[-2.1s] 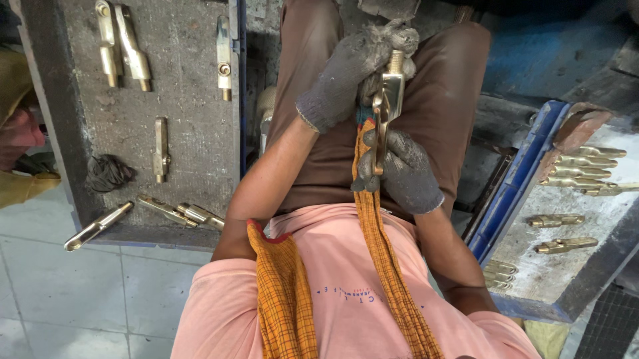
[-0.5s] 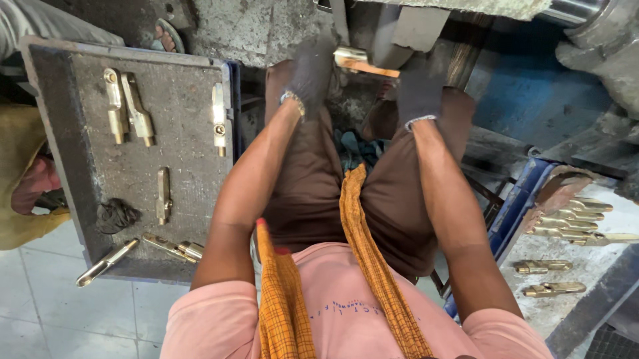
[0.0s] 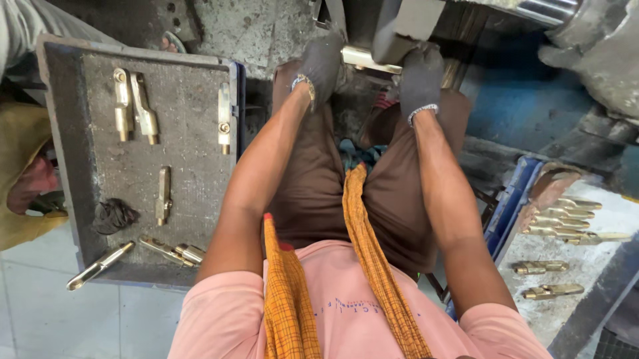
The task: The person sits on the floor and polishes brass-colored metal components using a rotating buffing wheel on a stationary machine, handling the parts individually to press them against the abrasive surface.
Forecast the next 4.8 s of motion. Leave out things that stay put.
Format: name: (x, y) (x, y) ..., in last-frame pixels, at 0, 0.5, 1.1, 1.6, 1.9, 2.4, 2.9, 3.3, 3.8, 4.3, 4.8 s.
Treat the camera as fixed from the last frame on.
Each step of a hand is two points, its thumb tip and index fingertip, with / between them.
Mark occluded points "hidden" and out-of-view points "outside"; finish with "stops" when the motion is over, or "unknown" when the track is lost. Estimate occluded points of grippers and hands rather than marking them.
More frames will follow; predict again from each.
polished brass fitting with threaded end: (369, 62) (389, 137) (406, 64) (404, 57) (407, 67) (398, 153) (393, 156) (401, 106) (398, 82) (396, 75) (401, 93)
left hand: (335, 38)/(344, 47) (362, 106)/(372, 94) (366, 51)/(375, 59) (372, 45)/(372, 28) (376, 43)/(381, 43) (334, 157)/(338, 126) (332, 110)/(323, 86) (377, 52)/(404, 75) (375, 52)/(400, 66) (372, 47)/(398, 59) (377, 50)/(402, 60)
right hand: (412, 53)/(409, 49) (415, 142)/(421, 134) (445, 51)/(441, 53) (435, 67)/(437, 59) (425, 78)/(423, 68) (401, 146)/(390, 140) (378, 193)/(378, 155) (383, 138)/(386, 121) (388, 98)/(385, 96) (384, 90)/(385, 94) (392, 101)/(381, 98)

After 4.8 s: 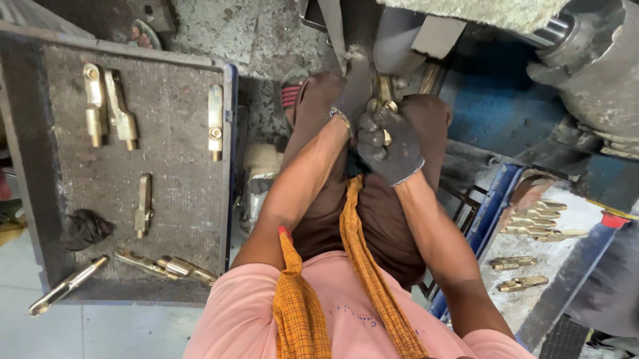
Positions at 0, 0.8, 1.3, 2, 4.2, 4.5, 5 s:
polished brass fitting with threaded end: (385, 100) (382, 106) (383, 93) (369, 212) (397, 164) (381, 94) (367, 80)
left hand: (360, 54)/(382, 66) (359, 48)/(390, 62) (355, 53)/(379, 53) (362, 137)/(378, 138) (341, 108)/(343, 101) (334, 51)/(341, 60) (329, 46)/(332, 47)
right hand: (384, 110)/(375, 107) (372, 126)/(370, 116) (378, 102)/(374, 98) (332, 227)/(343, 201) (394, 145)/(402, 124) (384, 90)/(383, 77) (375, 83)/(378, 69)

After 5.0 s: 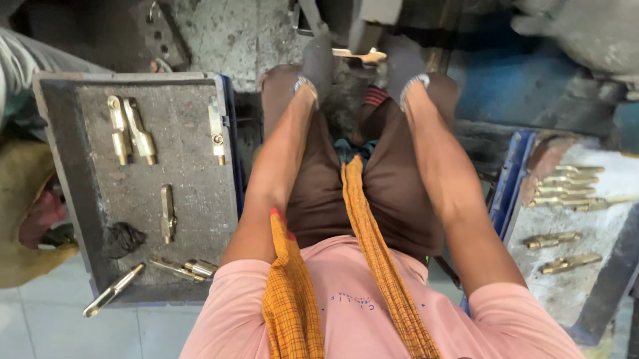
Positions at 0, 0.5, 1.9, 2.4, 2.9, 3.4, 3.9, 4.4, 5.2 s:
polished brass fitting with threaded end: (358, 55) (524, 164) hidden hidden hidden (578, 231) stops
polished brass fitting with threaded end: (140, 131) (140, 131) hidden hidden (158, 141) (279, 156) (380, 141) (384, 94) (380, 64)
left hand: (332, 38)/(337, 39) (285, 96)/(293, 94) (277, 103)/(274, 99) (167, 135)/(158, 144) (178, 145)/(166, 151) (246, 142)/(248, 134) (351, 109)/(362, 110) (353, 60)/(359, 61) (362, 55)/(358, 40)
right hand: (384, 65)/(384, 50) (531, 178)/(520, 176) (547, 206)/(550, 206) (505, 121)/(518, 120) (397, 125)/(397, 122) (376, 157)/(388, 117) (403, 151)/(413, 129) (405, 106)/(406, 85) (424, 97)/(424, 88)

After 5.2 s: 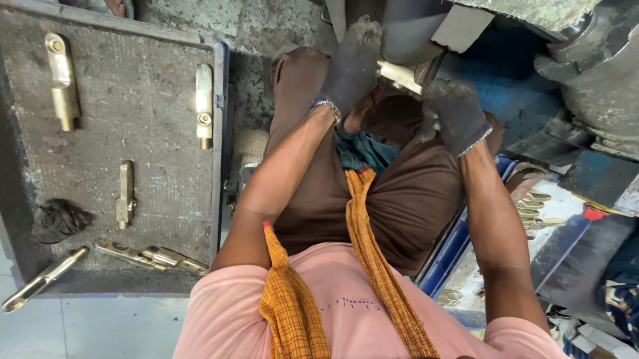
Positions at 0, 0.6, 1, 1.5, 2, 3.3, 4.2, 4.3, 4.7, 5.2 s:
polished brass fitting with threaded end: (401, 77) (393, 113) (401, 143) (408, 83) (402, 83) (383, 73) (366, 91) (367, 91) (360, 90) (358, 82)
left hand: (371, 52)/(368, 31) (374, 78)/(386, 58) (356, 110)/(362, 90) (363, 70)/(367, 34) (362, 54)/(366, 34) (353, 35)/(356, 15) (331, 74)/(330, 53) (332, 71)/(331, 52) (340, 73)/(340, 56) (344, 68)/(340, 52)
right hand: (426, 113)/(429, 105) (418, 131)/(414, 128) (405, 159)/(422, 147) (418, 100)/(430, 86) (409, 99)/(418, 86) (408, 83)/(411, 82) (374, 96)/(387, 83) (373, 98)/(384, 83) (377, 94)/(377, 89) (379, 85)/(376, 74)

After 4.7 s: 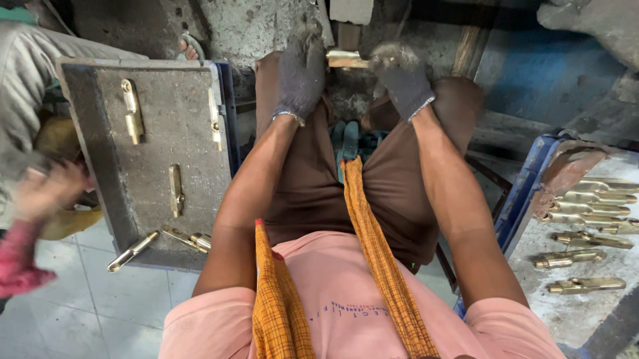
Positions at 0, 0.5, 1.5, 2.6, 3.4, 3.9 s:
polished brass fitting with threaded end: (349, 60) (350, 56) (383, 47) (386, 41) (381, 38) (362, 96)
left hand: (316, 43)/(317, 31) (317, 37)/(315, 27) (351, 49)/(344, 20) (353, 32)/(350, 9) (340, 15)/(344, 6) (305, 42)/(318, 36)
right hand: (374, 64)/(374, 60) (382, 58)/(378, 50) (386, 54)/(390, 40) (420, 72)/(420, 60) (411, 23)/(403, 43) (361, 121)/(378, 98)

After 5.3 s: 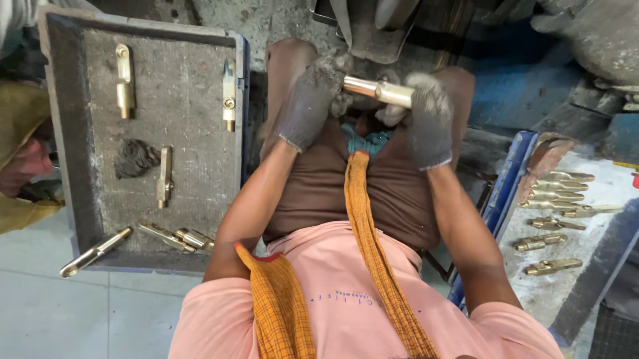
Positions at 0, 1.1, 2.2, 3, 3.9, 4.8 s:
polished brass fitting with threaded end: (379, 91) (359, 51) (379, 85) (397, 66) (400, 60) (393, 113)
left hand: (333, 79)/(339, 67) (324, 31)/(328, 41) (339, 55)/(345, 66) (375, 41)/(388, 44) (384, 45)/(396, 47) (389, 83)/(391, 73)
right hand: (417, 91)/(413, 87) (405, 31)/(379, 48) (394, 100)/(403, 99) (389, 71)/(399, 81) (383, 49)/(391, 57) (374, 146)/(390, 148)

